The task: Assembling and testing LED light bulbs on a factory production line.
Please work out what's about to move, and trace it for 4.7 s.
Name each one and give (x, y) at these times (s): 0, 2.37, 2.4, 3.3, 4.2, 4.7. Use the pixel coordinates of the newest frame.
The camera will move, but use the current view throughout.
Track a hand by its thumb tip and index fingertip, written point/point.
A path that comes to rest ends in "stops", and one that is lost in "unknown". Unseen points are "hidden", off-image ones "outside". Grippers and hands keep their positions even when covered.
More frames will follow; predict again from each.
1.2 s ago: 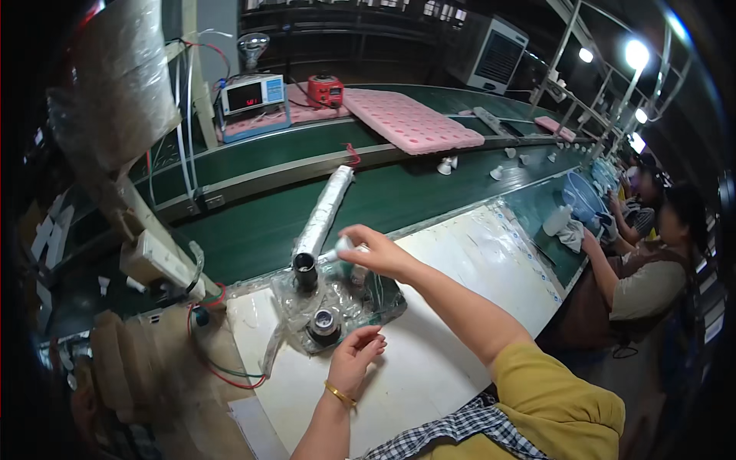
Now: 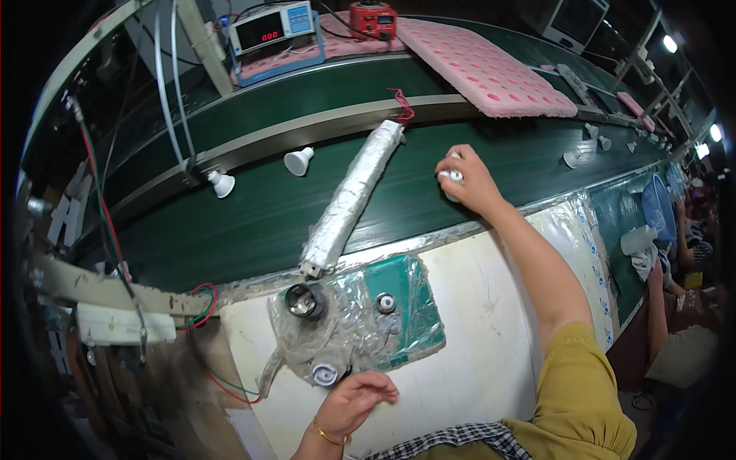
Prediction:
white LED bulb: (452, 175) (391, 388) (398, 376) (421, 323) (234, 247) (234, 247)
white LED bulb: (572, 159) (572, 159) (572, 159) (572, 159) (572, 159) (439, 204)
left hand: (369, 397)/(379, 382) (396, 380)/(390, 352) (396, 381)/(389, 351) (403, 382)/(402, 360) (389, 380)/(393, 365) (373, 377)/(376, 363)
right hand: (442, 182)/(442, 172) (412, 369)/(410, 332) (414, 359)/(416, 321) (416, 320)/(420, 307) (402, 182)/(409, 161) (424, 215)/(428, 189)

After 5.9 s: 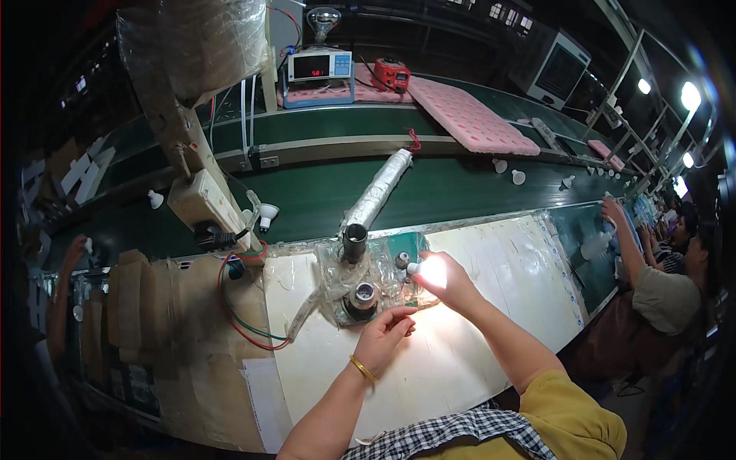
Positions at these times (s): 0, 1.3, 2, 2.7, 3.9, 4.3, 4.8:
white LED bulb: (428, 270) (257, 215) (257, 215) (257, 215) hidden hidden hidden
white LED bulb: (500, 166) (479, 160) (420, 316) (417, 321) (414, 275) (425, 274) (412, 272)
white LED bulb: (517, 177) hidden (424, 265) (429, 270) hidden hidden hidden
left hand: (408, 322)/(413, 312) (381, 334)/(384, 326) (401, 323)/(409, 305) (413, 326)/(415, 312) (409, 323)/(406, 302) stops
right hand: (418, 278)/(425, 255) (482, 163)/(497, 161) (423, 287)/(425, 262) (418, 276)/(428, 257) (433, 285)/(421, 258) stops

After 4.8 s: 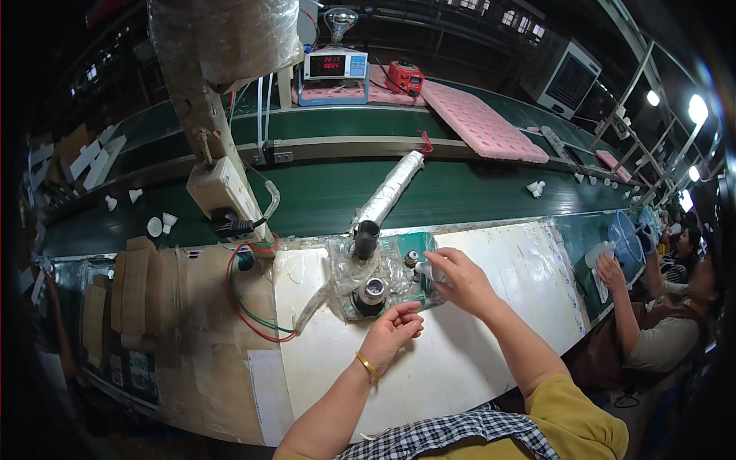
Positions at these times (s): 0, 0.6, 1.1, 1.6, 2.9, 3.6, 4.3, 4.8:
white LED bulb: (424, 270) (216, 233) stops
white LED bulb: (537, 187) (537, 187) (526, 188) (496, 186) (428, 268) (440, 274) hidden hidden
white LED bulb: (532, 187) (532, 187) (522, 184) hidden (427, 334) (427, 329) (433, 271) (442, 269)
left hand: (417, 325)/(417, 306) (408, 329)/(409, 311) (400, 339)/(400, 326) (397, 332)/(401, 323) (441, 343)/(440, 326) (437, 338)/(436, 320) (420, 322)/(415, 300) (418, 324)/(420, 306)
right hand: (439, 285)/(430, 255) (340, 212)/(336, 189) (514, 199)/(528, 181) (459, 206)/(465, 190) (433, 280)/(433, 245) (434, 282)/(434, 256) (434, 283)/(445, 257) (434, 281)/(446, 254)

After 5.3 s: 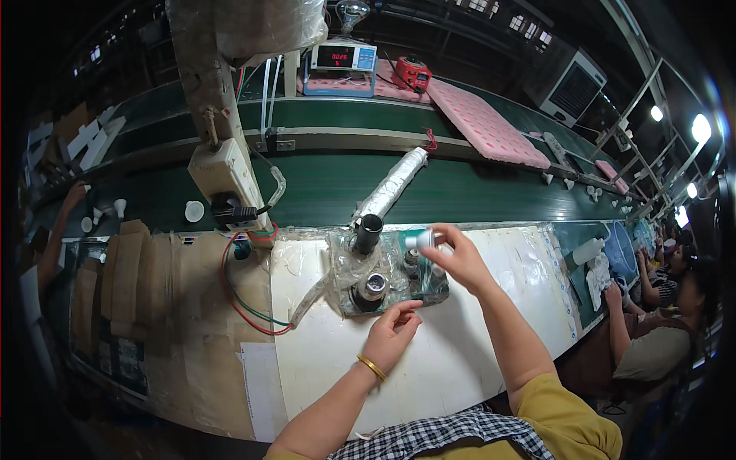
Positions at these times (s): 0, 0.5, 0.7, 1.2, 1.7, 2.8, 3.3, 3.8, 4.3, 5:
white LED bulb: (421, 240) (330, 210) (263, 180) stops
white LED bulb: hidden hidden hidden (543, 180) (543, 180) (543, 180) (543, 180) (543, 180) (511, 166) (536, 184)
left hand: (416, 322)/(417, 304) (418, 325)/(421, 311) (418, 324)/(422, 312) (435, 345)/(435, 332) (431, 337)/(430, 326) (403, 320)/(408, 310) (404, 323)/(410, 313) (398, 331)/(400, 323) (386, 347)/(388, 344) (394, 337)/(394, 338)
right hand: (421, 254)/(430, 230) (333, 211)/(333, 194) (401, 187)/(383, 183) (478, 283)/(443, 281) (483, 288)/(439, 282) (496, 281)/(522, 234) (451, 265)/(459, 248) (448, 267)/(453, 247) (497, 175)/(512, 164) (519, 189)/(523, 183)

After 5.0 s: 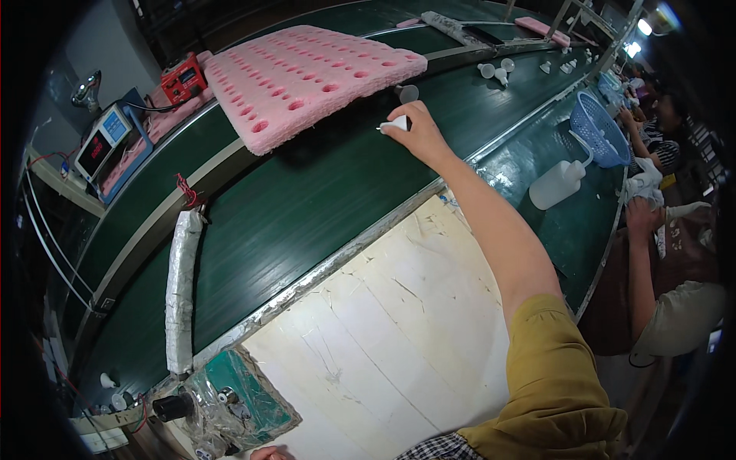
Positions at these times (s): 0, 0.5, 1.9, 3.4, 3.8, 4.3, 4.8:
white LED bulb: (396, 124) (400, 118) outside outside outside outside outside
white LED bulb: (407, 94) (397, 95) outside outside outside outside (143, 427)
left hand: (277, 456)/(282, 451) outside/(287, 455) outside/(292, 459) (313, 457)/(305, 449) (312, 456)/(302, 446) (314, 455)/(303, 443) (288, 451)/(279, 431)
right hand: (388, 131)/(393, 116) (391, 98)/(407, 107) outside/(286, 430) (266, 409)/(266, 378) (260, 395)/(264, 364) (267, 397)/(267, 370) (172, 352)/(180, 319)

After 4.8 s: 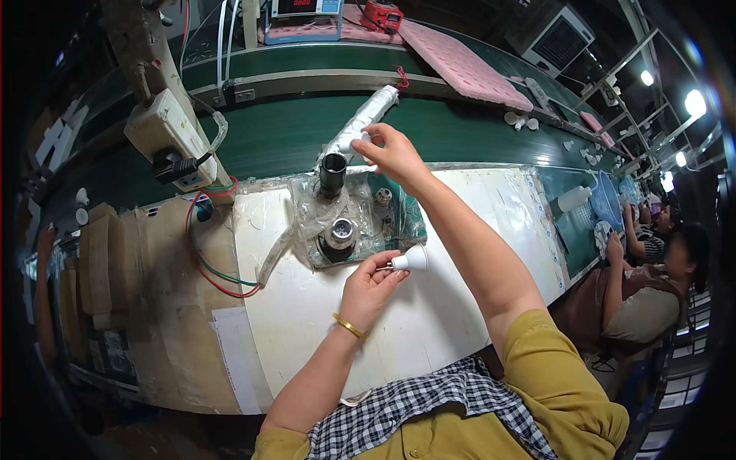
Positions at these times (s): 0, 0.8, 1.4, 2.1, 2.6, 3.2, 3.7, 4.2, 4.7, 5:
white LED bulb: (411, 260) (416, 275) (411, 281) (410, 283) (422, 274) (427, 265) (513, 240) (560, 259) (564, 261) (566, 263)
white LED bulb: (363, 143) (250, 174) (250, 174) (250, 174) (250, 174) hidden hidden hidden hidden hidden
left hand: (400, 273)/(397, 254) (401, 279)/(401, 259) (394, 274)/(400, 266) (378, 266)/(399, 269) (367, 261)/(384, 253) (375, 265)/(392, 266) (360, 264)/(376, 266) (352, 261)/(369, 263) (357, 263)/(374, 266) (372, 267)/(386, 267)
right hand: (355, 144)/(365, 134) (417, 292)/(418, 259) (404, 298)/(412, 266) (402, 302)/(408, 270) (404, 289)/(428, 267) (411, 277)/(432, 260) (497, 244)/(513, 240) (554, 255)/(562, 265) (562, 255)/(566, 273) (554, 213)/(564, 210)

